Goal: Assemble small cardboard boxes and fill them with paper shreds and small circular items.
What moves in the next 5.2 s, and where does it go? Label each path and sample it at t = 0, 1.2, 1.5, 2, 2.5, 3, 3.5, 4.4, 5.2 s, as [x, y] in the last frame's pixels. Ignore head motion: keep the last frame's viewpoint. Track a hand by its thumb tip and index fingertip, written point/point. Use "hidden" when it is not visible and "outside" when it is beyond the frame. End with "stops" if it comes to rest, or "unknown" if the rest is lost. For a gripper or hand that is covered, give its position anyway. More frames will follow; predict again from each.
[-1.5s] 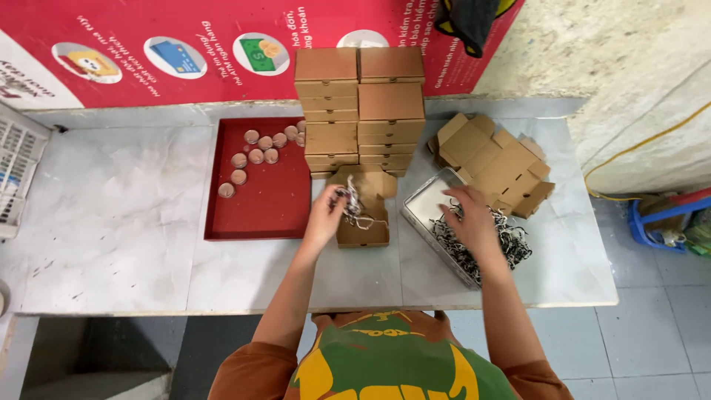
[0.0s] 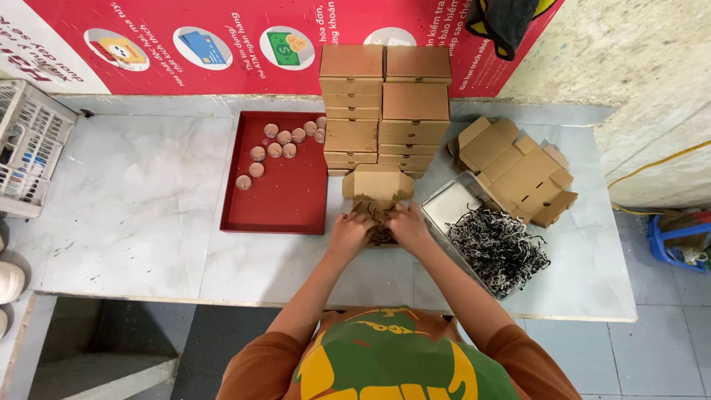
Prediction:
small pinch of paper shreds: hidden hidden hidden hidden hidden hidden hidden [477, 220] [436, 206]
small clear plastic bag: hidden [458, 205] [468, 197] [429, 193] [379, 195] [352, 208] [462, 192] hidden hidden
left hand: [369, 233]/[372, 225] [389, 230]/[395, 220] [394, 220]/[399, 207] [410, 194]/[417, 193] [374, 192]/[377, 193] [341, 199]/[344, 192] [351, 210]/[354, 195] [461, 228]/[469, 210] [420, 191]/[426, 191]
right hand: [393, 229]/[389, 227] [446, 225]/[456, 211] [460, 209]/[460, 203] [437, 219]/[429, 202] [394, 200]/[395, 179] [359, 205]/[360, 199] [463, 196]/[474, 182] [481, 235]/[487, 227] [481, 236]/[486, 226]

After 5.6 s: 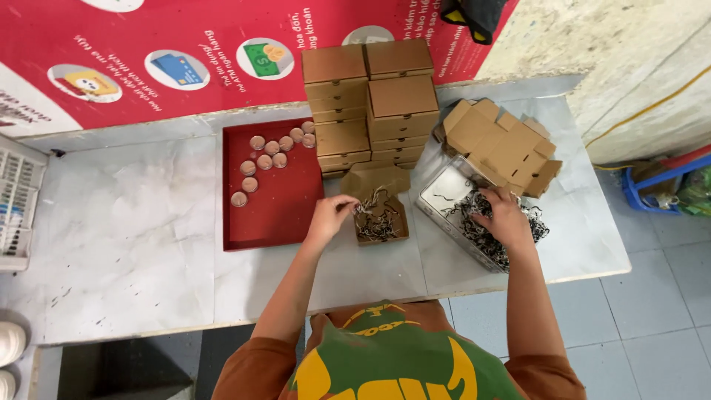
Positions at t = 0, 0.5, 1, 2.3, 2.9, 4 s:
bunch of black-and-white paper shreds: [378, 227] [378, 227] [381, 218] [367, 236] stops
small pinch of paper shreds: [369, 204] [373, 219] [377, 214] hidden hidden hidden
small clear plastic bag: hidden hidden [445, 182] [429, 179] [325, 207] [273, 226]
left hand: [354, 204]/[356, 200] [368, 219]/[370, 211] [386, 240]/[383, 236] [416, 182]/[413, 176] [323, 207]/[316, 203] [262, 225]/[258, 224]
right hand: [472, 215]/[480, 191] [378, 225]/[375, 214] [443, 181]/[450, 171] [448, 203]/[458, 185] [338, 210]/[330, 185] [280, 206]/[272, 193]

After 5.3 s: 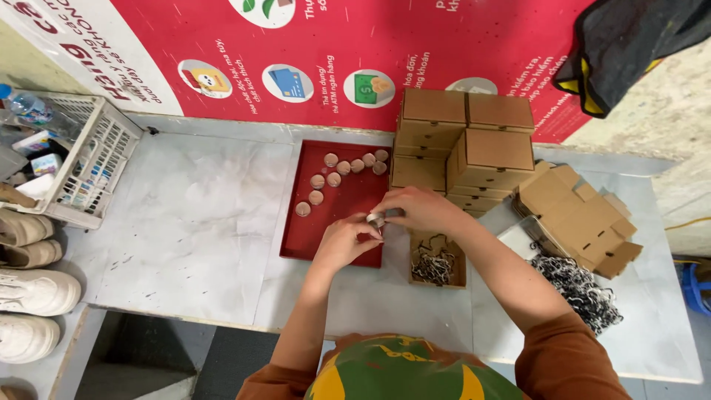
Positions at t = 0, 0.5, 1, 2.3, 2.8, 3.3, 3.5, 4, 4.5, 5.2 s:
small brown cardboard box: [438, 253] [438, 253] [438, 253] [424, 271] [420, 238] [422, 231] [424, 234] [427, 230] [418, 222] [425, 166]
small clear plastic bag: [374, 231] [472, 261] [504, 267] [490, 308] [490, 308] [490, 308] [490, 308] hidden hidden hidden
round pink tealight candle: [374, 219] [429, 242] [466, 257] [496, 313] [496, 313] [496, 313] hidden hidden hidden hidden
left hand: [378, 244]/[378, 239] [398, 233]/[394, 226] [419, 240]/[412, 235] [417, 310]/[402, 255] [408, 274]/[370, 213] [402, 259]/[390, 213] [404, 256]/[390, 215] [403, 248]/[389, 210] [395, 234]/[384, 208] [416, 183]/[396, 159]
right hand: [390, 223]/[376, 215] [435, 234]/[431, 221] [471, 252]/[465, 245] [463, 263]/[451, 263] [462, 225]/[465, 215] [468, 246]/[460, 218] [482, 239]/[464, 215] [453, 251]/[457, 222] [441, 247]/[452, 221] [447, 210]/[450, 204]

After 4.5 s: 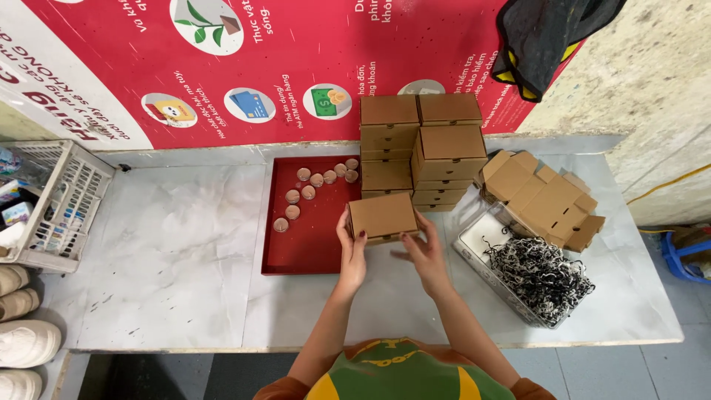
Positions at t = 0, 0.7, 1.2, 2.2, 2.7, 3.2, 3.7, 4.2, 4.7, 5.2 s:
small brown cardboard box: [382, 218] [386, 165] stops
small brown cardboard box: [541, 201] [541, 201] [541, 201] [532, 187] [547, 187] [460, 214] [415, 254] [410, 258] [412, 257] [410, 246]
left hand: [362, 233]/[348, 209] [380, 183]/[358, 161] [421, 188]/[414, 162] [429, 188]/[416, 161] [457, 192]/[455, 166] [424, 240]/[424, 226] [410, 301]/[389, 243] [403, 289]/[392, 245] [388, 320]/[404, 249] [401, 284]/[398, 248]
right hand: [405, 239]/[413, 213] [412, 204]/[416, 198] [477, 170]/[478, 158] [527, 222]/[524, 212] [597, 187]/[598, 183] [491, 251]/[502, 228] [438, 263]/[444, 235] [442, 299]/[434, 240] [434, 285]/[431, 243] [440, 264]/[438, 244]

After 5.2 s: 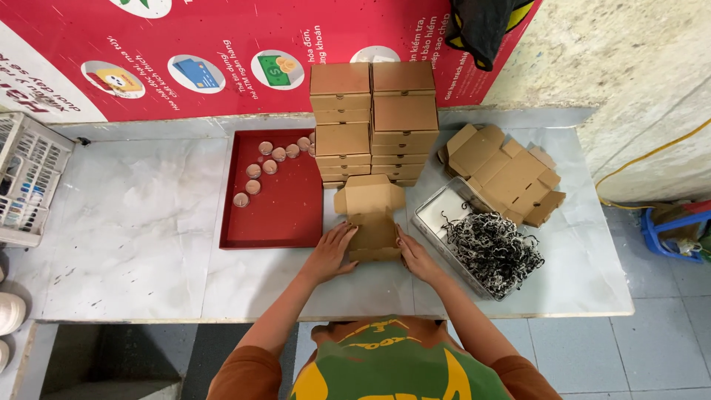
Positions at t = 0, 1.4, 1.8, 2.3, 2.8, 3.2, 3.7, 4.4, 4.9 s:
bunch of black-and-white paper shreds: hidden [474, 220] [465, 218] [377, 197] [381, 234] [379, 244] [369, 234] stops
left hand: [357, 263]/[354, 227] [474, 227]/[484, 208] [465, 211]/[466, 208] [370, 193]/[373, 186] [375, 232]/[377, 227] [361, 249]/[364, 227] [360, 247]/[360, 231] [376, 255]/[371, 240] [384, 259]/[376, 249]
right hand: [398, 243]/[398, 223] [485, 227]/[491, 216] [477, 238]/[482, 223] [482, 240]/[485, 228] [391, 247]/[393, 214] [393, 241]/[389, 230] [375, 233]/[372, 227] [388, 249]/[379, 243] [452, 198]/[452, 194]

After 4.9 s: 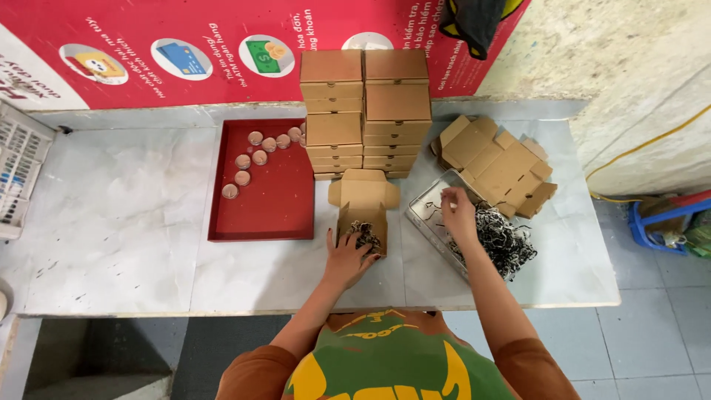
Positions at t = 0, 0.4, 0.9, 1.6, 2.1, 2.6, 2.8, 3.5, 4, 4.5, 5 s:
small clear plastic bag: hidden hidden [448, 216] [439, 198] [368, 201] [303, 233] [293, 245] [217, 214] [209, 213] [240, 209] [267, 207]
round pink tealight candle: [242, 178] [242, 178] [242, 178] [242, 178] [242, 178] [242, 178] [242, 178] [242, 178] [250, 179] [247, 202] [293, 219]
left hand: [376, 257]/[368, 247] [374, 248]/[370, 250] [381, 237]/[375, 233] [428, 192]/[424, 158] [366, 198]/[361, 173] [298, 225]/[295, 217] [278, 223]/[279, 219] [205, 219]/[205, 217] [198, 222]/[196, 218] [239, 222]/[240, 216] [253, 202]/[249, 196]
right hand: [444, 196]/[444, 192] [440, 215]/[458, 224] [445, 209]/[448, 210] [443, 213]/[449, 207] [384, 210]/[386, 194] [311, 230]/[313, 223] [294, 223]/[293, 210] [247, 200]/[245, 179] [236, 183]/[242, 171] [237, 200]/[221, 189] [275, 188]/[272, 177]

